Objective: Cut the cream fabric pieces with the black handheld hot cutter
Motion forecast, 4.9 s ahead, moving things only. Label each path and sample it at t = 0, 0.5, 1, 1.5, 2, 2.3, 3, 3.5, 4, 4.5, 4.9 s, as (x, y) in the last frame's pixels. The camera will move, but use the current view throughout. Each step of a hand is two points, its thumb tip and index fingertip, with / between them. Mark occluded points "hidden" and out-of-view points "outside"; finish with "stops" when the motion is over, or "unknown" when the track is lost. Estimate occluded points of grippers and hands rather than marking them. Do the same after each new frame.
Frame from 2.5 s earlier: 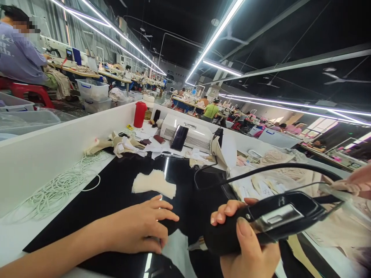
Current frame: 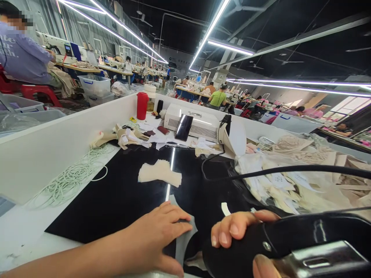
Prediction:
black handheld hot cutter: hidden hidden (304, 242) (300, 241) (298, 217) (288, 227) (280, 218) (277, 228) (274, 233) (299, 228) (292, 226)
thin translucent cream fabric piece: (183, 230) (186, 229) (188, 231) (188, 230) (192, 235) (191, 234) (192, 232) (190, 234) (188, 233) (194, 238) (193, 237)
left hand: outside/(198, 235) (181, 272)/(195, 232) (177, 245)/(191, 230) (171, 219)/(184, 223) (172, 235)/(187, 248) (176, 238)/(186, 247) (174, 257)/(190, 249) (176, 270)/(194, 249) (179, 275)/(195, 249) outside/(203, 253) outside/(202, 252)

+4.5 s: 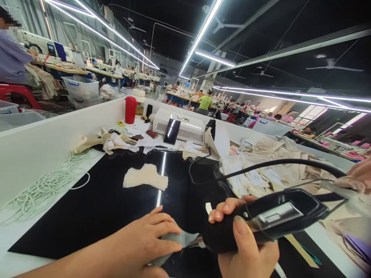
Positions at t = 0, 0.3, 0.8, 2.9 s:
black handheld hot cutter: (264, 220) (259, 219) (269, 219) (271, 189)
thin translucent cream fabric piece: (179, 241) (177, 241) (179, 240) (153, 183)
left hand: outside/(187, 255) outside/(186, 254) outside/(186, 255) (149, 187)/(147, 178)
right hand: (232, 209)/(243, 200) (229, 207)/(238, 199) (241, 206)/(254, 200) (163, 188)/(160, 193)

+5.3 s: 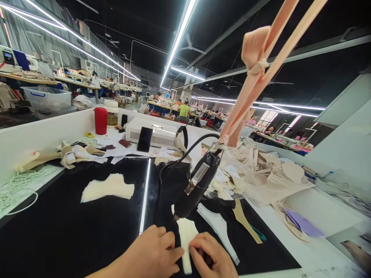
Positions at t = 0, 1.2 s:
right hand: (192, 246)/(189, 256) (195, 233)/(196, 242)

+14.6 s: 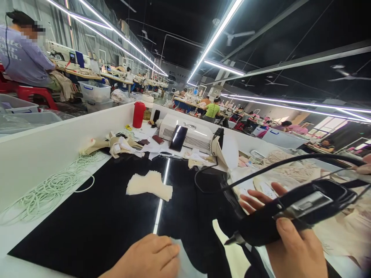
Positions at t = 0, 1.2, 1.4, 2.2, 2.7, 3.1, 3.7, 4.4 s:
black handheld hot cutter: (293, 212) (237, 208) (233, 208) (226, 206) (275, 237) (302, 254) (304, 264) (312, 260)
thin translucent cream fabric piece: (185, 263) hidden hidden (183, 263) (185, 266) (186, 264) (190, 264) (207, 276)
right hand: (269, 205)/(268, 186) (215, 207)/(222, 192) (214, 208)/(219, 191) (206, 203)/(211, 190) (252, 234)/(250, 213) (278, 249)/(270, 223) (278, 259)/(270, 230) (286, 257)/(272, 228)

